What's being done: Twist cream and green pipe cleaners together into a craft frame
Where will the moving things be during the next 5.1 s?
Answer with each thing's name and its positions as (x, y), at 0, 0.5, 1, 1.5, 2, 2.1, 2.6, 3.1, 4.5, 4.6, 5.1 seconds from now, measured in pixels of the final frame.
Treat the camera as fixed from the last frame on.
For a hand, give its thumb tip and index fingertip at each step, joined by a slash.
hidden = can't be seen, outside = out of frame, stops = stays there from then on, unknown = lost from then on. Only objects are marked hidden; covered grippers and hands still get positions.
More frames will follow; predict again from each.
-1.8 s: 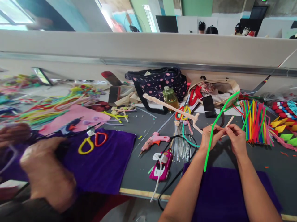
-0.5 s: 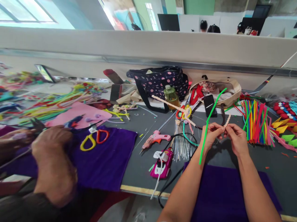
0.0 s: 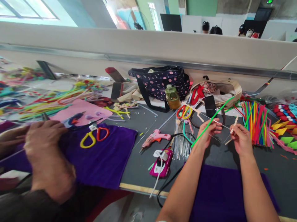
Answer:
wire frame with cream and green pipe cleaners: (211, 122) (215, 123) (222, 125) (217, 152) (212, 151) (212, 151) (211, 150) (208, 149) stops
left hand: (217, 125)/(218, 121) (215, 124)/(215, 121) (221, 135)/(223, 122) (228, 133)/(229, 128) (224, 127)/(222, 129) (224, 127)/(221, 129) (224, 127)/(221, 128) (225, 128)/(220, 129) (224, 129)/(222, 130) (224, 129)/(222, 130) (223, 128)/(221, 128)
right hand: (233, 127)/(233, 130) (237, 125)/(236, 126) (242, 124)/(241, 123) (229, 132)/(228, 130) (227, 129)/(227, 132) (228, 129)/(228, 132) (228, 129)/(227, 132) (226, 131)/(226, 134) (224, 131)/(224, 134) (224, 131)/(224, 134) (226, 131)/(225, 131)

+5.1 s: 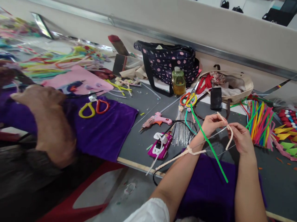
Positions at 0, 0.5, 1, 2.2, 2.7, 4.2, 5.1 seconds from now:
right hand: (230, 127)/(229, 126) (228, 127)/(227, 128) (226, 128)/(226, 130) (219, 134)/(217, 131) (215, 133)/(215, 133) (214, 129)/(215, 131) (220, 130)/(217, 130)

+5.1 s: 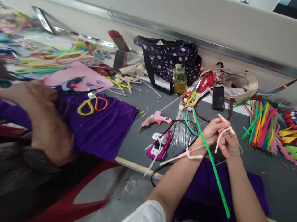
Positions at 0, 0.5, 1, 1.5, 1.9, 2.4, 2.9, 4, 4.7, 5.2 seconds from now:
left hand: (230, 124)/(228, 125) (228, 124)/(229, 124) (228, 123)/(229, 125) (229, 126)/(228, 126) (229, 127)/(234, 122) (230, 129)/(231, 122) (229, 122)/(228, 122) (229, 122)/(226, 123) (226, 117)/(224, 120) (229, 119)/(226, 121)
right hand: (223, 132)/(219, 132) (221, 131)/(221, 132) (224, 131)/(221, 130) (224, 131)/(224, 134) (225, 128)/(226, 131) (230, 128)/(228, 130) (222, 129)/(222, 124) (234, 131)/(231, 132) (232, 130)/(224, 132) (230, 126)/(228, 127)

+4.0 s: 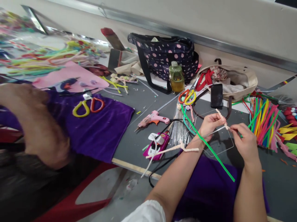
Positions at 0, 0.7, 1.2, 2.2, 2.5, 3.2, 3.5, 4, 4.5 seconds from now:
wire frame with cream and green pipe cleaners: (206, 143) (204, 140) (205, 141) (204, 143) (202, 142) (203, 142) (202, 139) (202, 141) (201, 138)
right hand: (233, 130)/(229, 131) (231, 129)/(222, 131) (228, 125)/(227, 126) (231, 129)/(228, 129) (229, 131)/(226, 129) (229, 132)/(226, 129) (228, 131)/(225, 127) (228, 129)/(227, 130) (224, 130)/(225, 132)

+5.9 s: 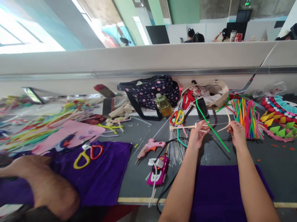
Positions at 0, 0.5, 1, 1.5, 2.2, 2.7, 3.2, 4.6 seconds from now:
wire frame with cream and green pipe cleaners: (210, 126) (215, 125) (215, 126) (214, 124) (214, 119) (214, 122) (212, 123) (199, 145)
left hand: (202, 122)/(205, 122) (201, 122)/(203, 124) (202, 123)/(203, 124) (201, 123)/(203, 123) (197, 120)/(199, 118) (198, 121)/(200, 120) (207, 124)/(208, 120) (213, 127)/(214, 123)
right hand: (230, 123)/(229, 124) (234, 121)/(233, 123) (235, 120)/(234, 122) (234, 121)/(233, 120) (229, 120)/(229, 118) (232, 119)/(232, 119) (230, 120)/(230, 120) (217, 126)/(217, 127)

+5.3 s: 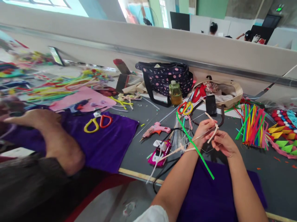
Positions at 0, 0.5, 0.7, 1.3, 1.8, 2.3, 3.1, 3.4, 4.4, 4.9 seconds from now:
left hand: (215, 122)/(216, 123) (215, 123)/(215, 125) (216, 124)/(215, 127) (217, 126)/(216, 130) (216, 121)/(216, 125) (218, 123)/(217, 126) (217, 121)/(214, 126) (218, 124)/(216, 127) (218, 124)/(214, 129) (218, 123)/(213, 128)
right hand: (214, 138)/(210, 136) (213, 134)/(212, 135) (218, 133)/(217, 132) (223, 131)/(223, 132) (223, 127)/(222, 127) (219, 129)/(219, 129) (219, 131)/(218, 129) (220, 130)/(218, 130) (217, 131)/(217, 132) (217, 131)/(217, 133)

